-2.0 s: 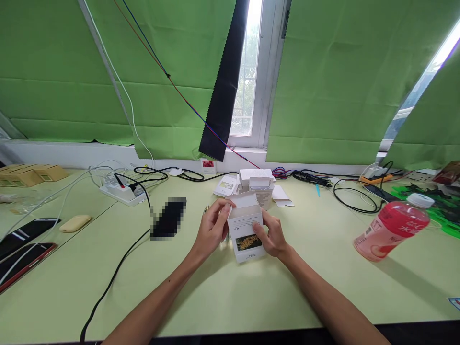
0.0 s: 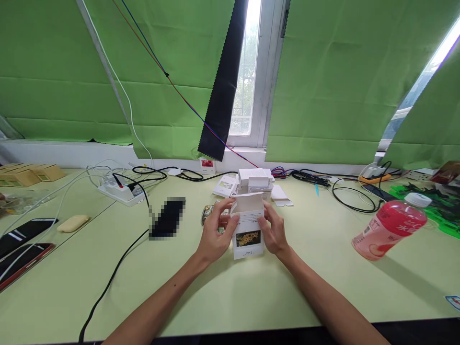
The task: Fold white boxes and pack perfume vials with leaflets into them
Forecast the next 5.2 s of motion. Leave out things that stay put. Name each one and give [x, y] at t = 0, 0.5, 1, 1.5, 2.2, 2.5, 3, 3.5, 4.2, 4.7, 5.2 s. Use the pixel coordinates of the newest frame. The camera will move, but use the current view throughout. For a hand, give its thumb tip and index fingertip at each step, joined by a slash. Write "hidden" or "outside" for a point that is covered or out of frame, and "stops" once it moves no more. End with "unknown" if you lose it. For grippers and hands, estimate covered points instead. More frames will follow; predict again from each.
left hand: [237, 214]/[235, 202] [242, 217]/[240, 201] [243, 218]/[241, 201] [244, 218]/[243, 203] [245, 220]/[245, 205] [245, 221]/[245, 206] [245, 221]/[245, 205] [241, 215]/[241, 201] [239, 211]/[239, 201] [241, 212]/[242, 204] [241, 212]/[244, 208]
right hand: [258, 216]/[254, 203] [265, 213]/[262, 202] [267, 202]/[261, 204] [263, 205]/[258, 203] [264, 205]/[263, 207] [264, 204]/[263, 207] [265, 204]/[263, 207] [264, 206]/[262, 200] [259, 210]/[256, 202] [259, 210]/[256, 204] [260, 208]/[256, 206]

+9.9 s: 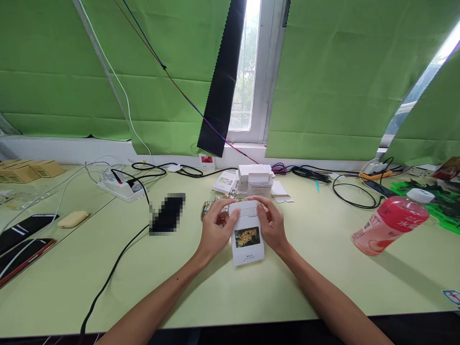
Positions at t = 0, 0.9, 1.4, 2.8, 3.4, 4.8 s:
white box with yellow flower picture: [247, 233] [246, 234] [246, 234] [246, 236] [247, 236] [264, 217]
left hand: [239, 209]/[239, 205] [243, 213]/[241, 203] [243, 212]/[240, 205] [244, 212]/[241, 207] [244, 213]/[241, 207] [249, 231]/[247, 214]

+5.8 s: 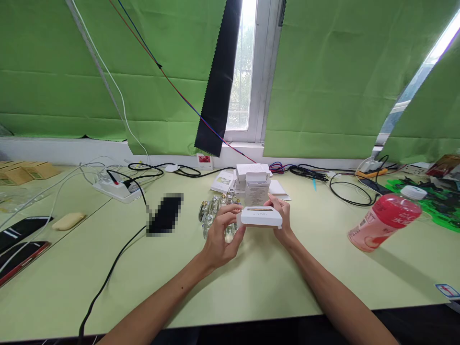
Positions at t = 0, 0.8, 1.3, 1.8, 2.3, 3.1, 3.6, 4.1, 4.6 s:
left hand: [241, 226]/[240, 218] [240, 226]/[240, 210] [249, 224]/[245, 208] [251, 227]/[249, 209] [252, 229]/[253, 211] [252, 229]/[252, 214] [252, 226]/[250, 211] [255, 226]/[251, 213] [254, 226]/[248, 211]
right hand: [268, 193]/[266, 210] [262, 197]/[272, 217] [275, 197]/[269, 216] [262, 204]/[264, 211] [269, 202]/[263, 210] [267, 207]/[262, 216] [281, 197]/[272, 203] [273, 202]/[270, 196] [269, 204]/[266, 195]

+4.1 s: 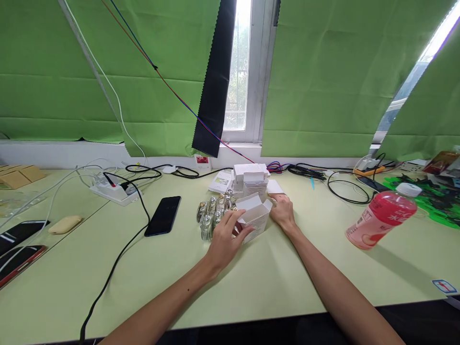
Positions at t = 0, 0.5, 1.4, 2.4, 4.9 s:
white folding carton blank: [275, 190] [275, 189] [278, 186] [284, 181] [223, 214]
left hand: [252, 226]/[248, 213] [250, 227]/[244, 211] [239, 223]/[239, 213] [238, 222]/[239, 214] unknown
right hand: [271, 202]/[268, 196] [267, 204]/[264, 195] [287, 192]/[282, 185] [294, 187]/[297, 183] [227, 179]/[229, 180]

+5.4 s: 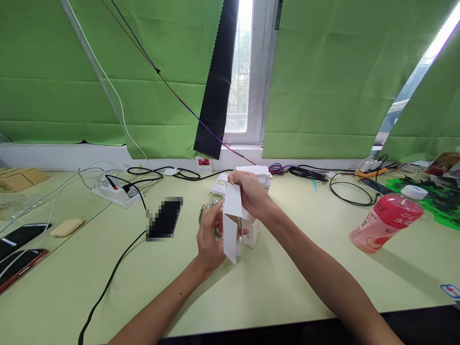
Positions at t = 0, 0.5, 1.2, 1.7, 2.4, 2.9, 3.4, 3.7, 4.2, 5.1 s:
white folding carton blank: [231, 219] [231, 220] [228, 218] [226, 217] [222, 210] [216, 201] [212, 191] [214, 191] stops
right hand: [231, 183]/[236, 185] [232, 183]/[238, 186] [235, 181]/[238, 183] [235, 179]/[232, 184] [236, 177]/[231, 178] [223, 170]/[218, 179] [227, 196]/[215, 172] [233, 205]/[215, 176] [236, 213]/[213, 181] [239, 208]/[217, 182]

